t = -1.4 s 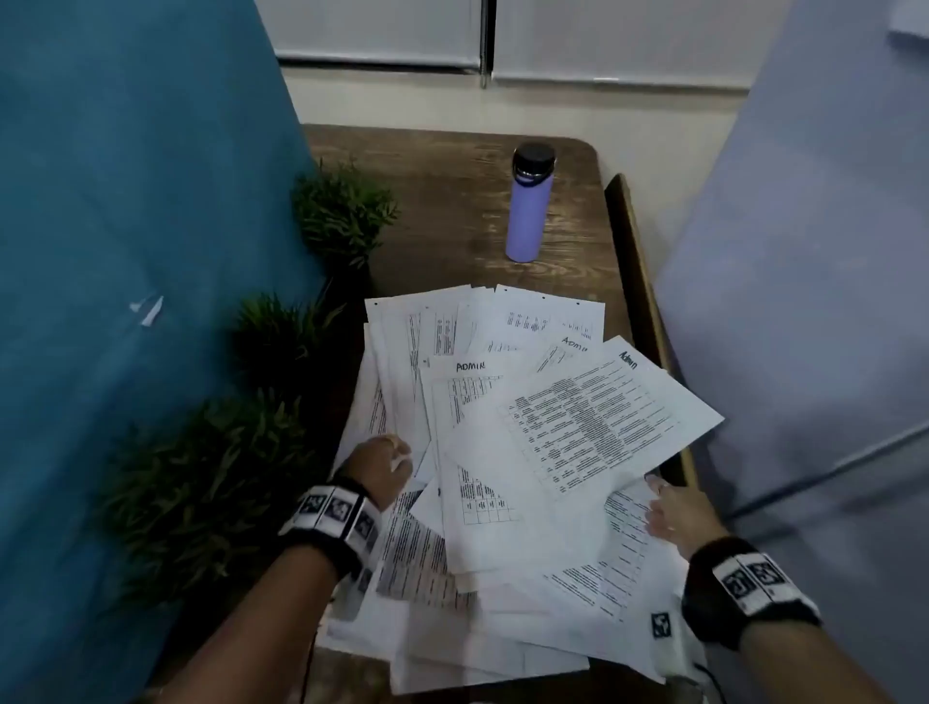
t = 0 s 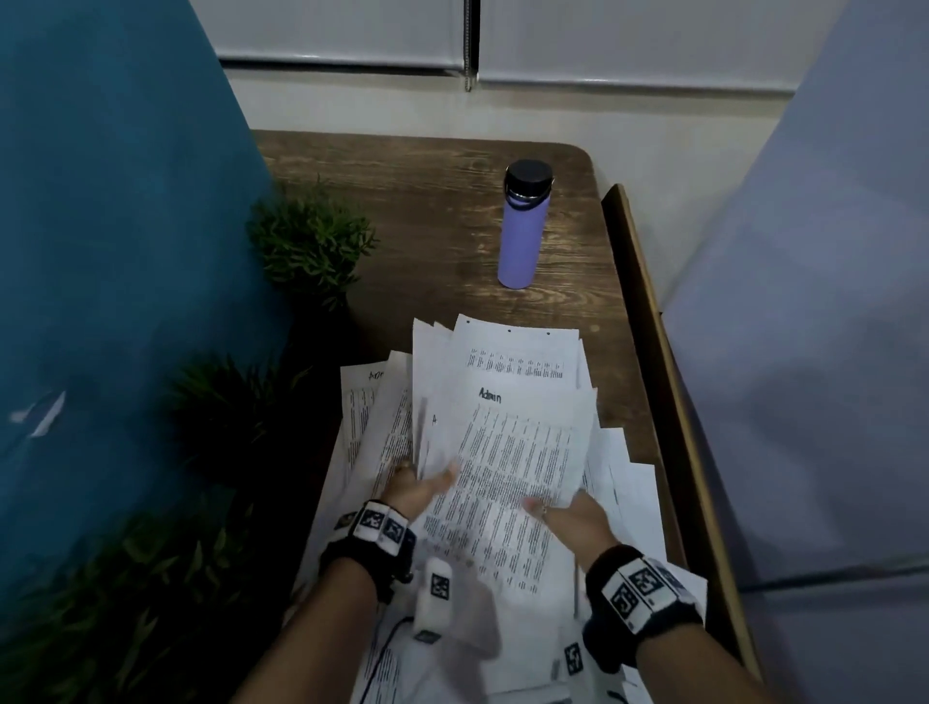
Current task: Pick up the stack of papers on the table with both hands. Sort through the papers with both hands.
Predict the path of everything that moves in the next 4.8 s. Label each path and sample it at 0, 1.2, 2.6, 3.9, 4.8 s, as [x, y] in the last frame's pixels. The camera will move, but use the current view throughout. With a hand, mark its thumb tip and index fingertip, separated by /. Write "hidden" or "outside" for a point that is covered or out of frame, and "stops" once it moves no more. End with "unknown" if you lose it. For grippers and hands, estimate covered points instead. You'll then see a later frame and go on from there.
stack of printed white papers: [496, 486] [482, 447] [496, 498] [509, 373] [510, 327]
left hand: [452, 464]/[418, 462] [412, 466]/[400, 442] [413, 460]/[384, 480] [431, 420]/[429, 398] [406, 354]/[372, 329]
right hand: [522, 501]/[546, 498] [543, 465]/[546, 445] [568, 518]/[579, 510] [558, 410]/[579, 352] [566, 374]/[590, 330]

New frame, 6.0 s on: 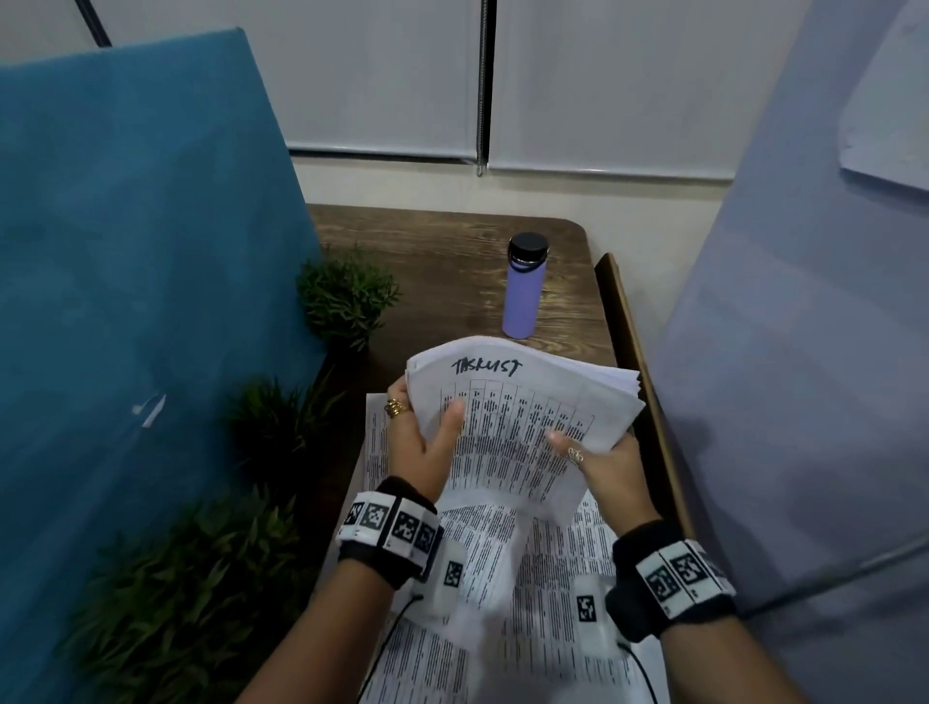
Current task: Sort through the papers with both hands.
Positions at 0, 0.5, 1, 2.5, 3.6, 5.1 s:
stack of printed white papers: [515, 428] [516, 431] [518, 467] [532, 568] [536, 575] [526, 335]
left hand: [460, 398]/[427, 377] [438, 345]/[435, 343] [448, 458]/[440, 436] [374, 529]/[365, 509] [403, 577]/[388, 567] [451, 412]/[444, 396]
right hand: [548, 437]/[564, 415] [548, 433]/[566, 413] [556, 490]/[563, 464] [605, 596]/[629, 605] [610, 602]/[612, 605] [569, 408]/[633, 355]

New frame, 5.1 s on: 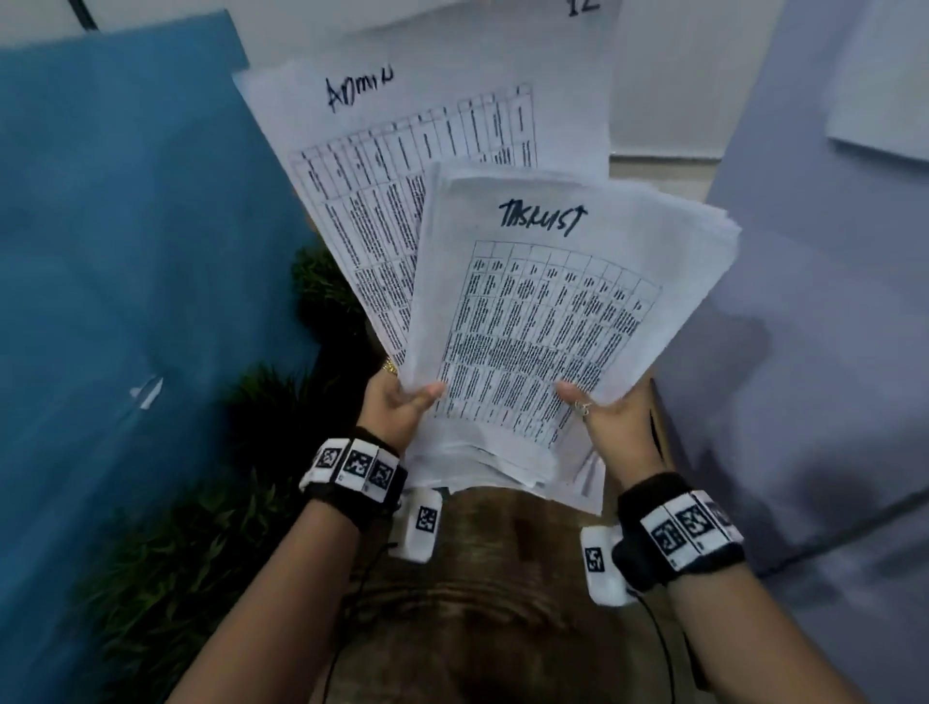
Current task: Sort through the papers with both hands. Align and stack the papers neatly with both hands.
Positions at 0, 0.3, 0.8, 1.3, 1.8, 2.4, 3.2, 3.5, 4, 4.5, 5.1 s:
stack of printed white papers: [515, 312] [514, 365] [509, 317] [507, 380] [521, 341] [493, 388] [486, 390] [490, 393] [477, 366] [413, 356] [493, 394]
left hand: [443, 389]/[436, 375] [430, 425]/[429, 415] [448, 380]/[436, 354] [465, 376]/[447, 327] [444, 354]/[435, 337] [465, 397]/[437, 365] [462, 401]/[461, 374] [459, 390]/[458, 377] [441, 345]/[423, 345] [388, 313]/[372, 309] [424, 339]/[422, 316]
right hand: [557, 382]/[622, 330] [545, 429]/[564, 380] [560, 391]/[579, 342] [559, 423]/[569, 379] [567, 351]/[579, 328] [558, 397]/[570, 367] [476, 319]/[479, 263] [540, 292]/[531, 297] [515, 159]/[486, 181] [664, 192]/[615, 205] [499, 286]/[509, 280]

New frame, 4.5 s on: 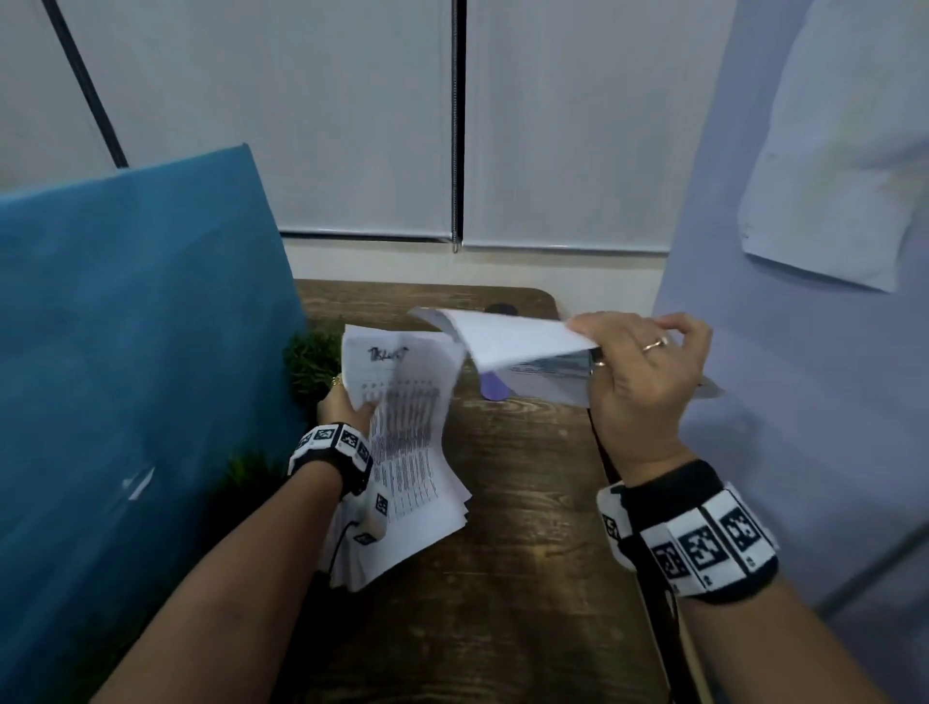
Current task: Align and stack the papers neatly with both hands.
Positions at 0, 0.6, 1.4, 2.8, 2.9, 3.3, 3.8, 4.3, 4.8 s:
stack of printed white papers: [404, 443] [478, 477] [469, 487] [465, 480] [459, 481] [472, 468] [475, 488] [479, 496] [491, 511]
left hand: [377, 398]/[362, 395] [412, 425]/[410, 403] [418, 456]/[417, 436] [395, 481]/[389, 464] [402, 499]/[387, 476] [431, 509]/[411, 479] [436, 415]/[427, 379] [364, 439]/[366, 443] [393, 500]/[383, 488]
right hand: [611, 311]/[575, 316] [481, 376]/[490, 370] [464, 410]/[486, 364] [520, 496]/[531, 482] [510, 518]/[519, 490] [495, 509]/[505, 496] [529, 481]/[527, 479] [562, 487]/[576, 461] [570, 513]/[576, 488]

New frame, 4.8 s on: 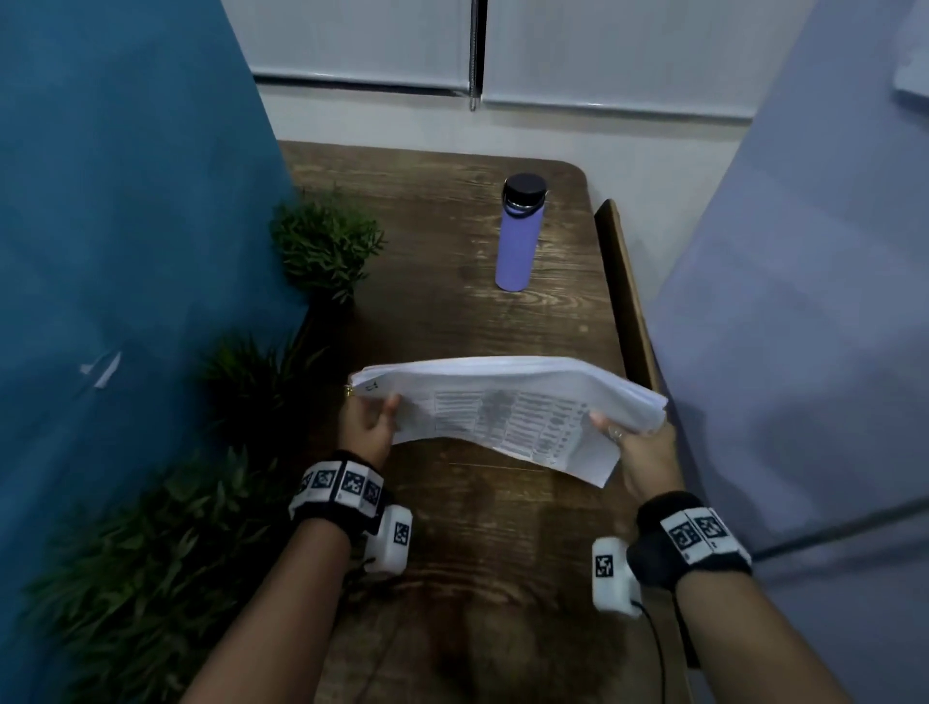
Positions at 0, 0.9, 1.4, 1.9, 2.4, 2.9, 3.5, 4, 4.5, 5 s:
stack of printed white papers: [505, 411] [509, 420] [511, 433] [519, 421] [526, 430] [524, 429] [510, 429] [510, 430] [505, 430] [506, 391]
left hand: [397, 395]/[386, 381] [385, 357]/[387, 361] [388, 363]/[372, 352] [412, 375]/[377, 348] [417, 431]/[401, 412] [423, 430]/[404, 413] [410, 429]/[398, 419] [413, 429]/[398, 414] [400, 427]/[390, 423] [468, 328]/[472, 326]
right hand: [591, 418]/[602, 392] [588, 454]/[597, 415] [584, 446]/[592, 430] [608, 429]/[621, 409] [596, 451]/[603, 427] [638, 407]/[649, 393] [658, 373]/[641, 383] [668, 399]/[666, 397] [641, 401]/[638, 410] [547, 394]/[581, 309]

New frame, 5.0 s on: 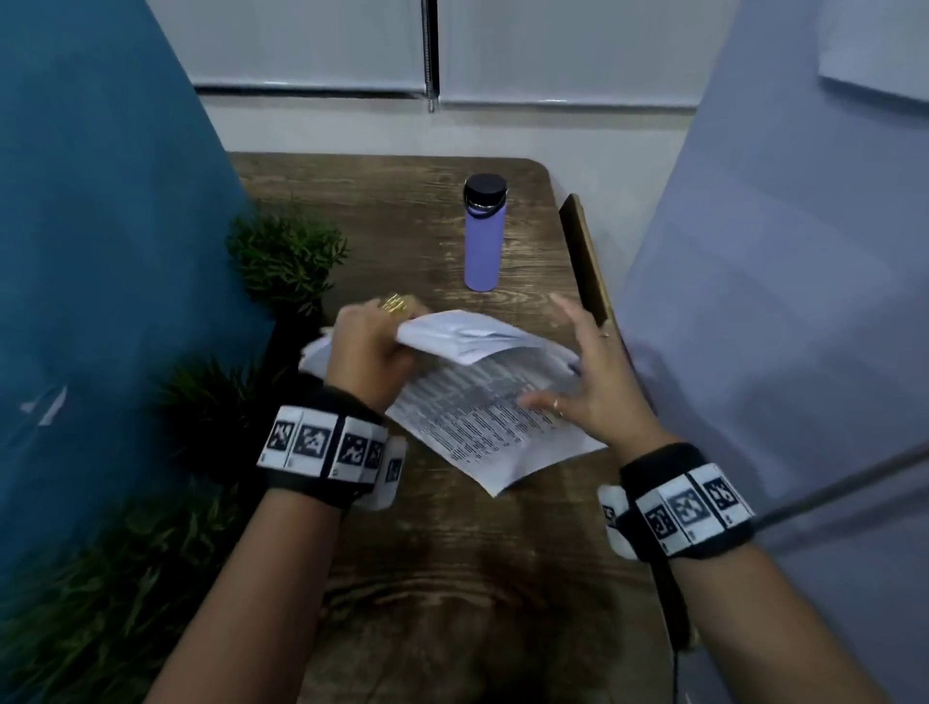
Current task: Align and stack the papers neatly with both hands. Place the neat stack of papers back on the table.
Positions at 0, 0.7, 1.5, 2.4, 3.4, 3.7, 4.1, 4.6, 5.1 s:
stack of printed white papers: [472, 395] [483, 378] [479, 383] [488, 376] [499, 410] [501, 415] [515, 407] [500, 406] [480, 417]
left hand: [428, 334]/[432, 332] [420, 387]/[408, 364] [411, 344]/[407, 329] [420, 344]/[403, 324] [443, 353]/[429, 288] [454, 367]/[454, 315] [547, 356]/[553, 340] [423, 333]/[404, 313] [402, 411]/[397, 395]
right hand: [512, 394]/[541, 306] [521, 380]/[535, 359] [541, 357]/[545, 329] [553, 339]/[572, 311] [540, 397]/[551, 364] [535, 394]/[545, 359] [544, 401]/[562, 367] [538, 397]/[551, 380] [520, 415]/[530, 391]

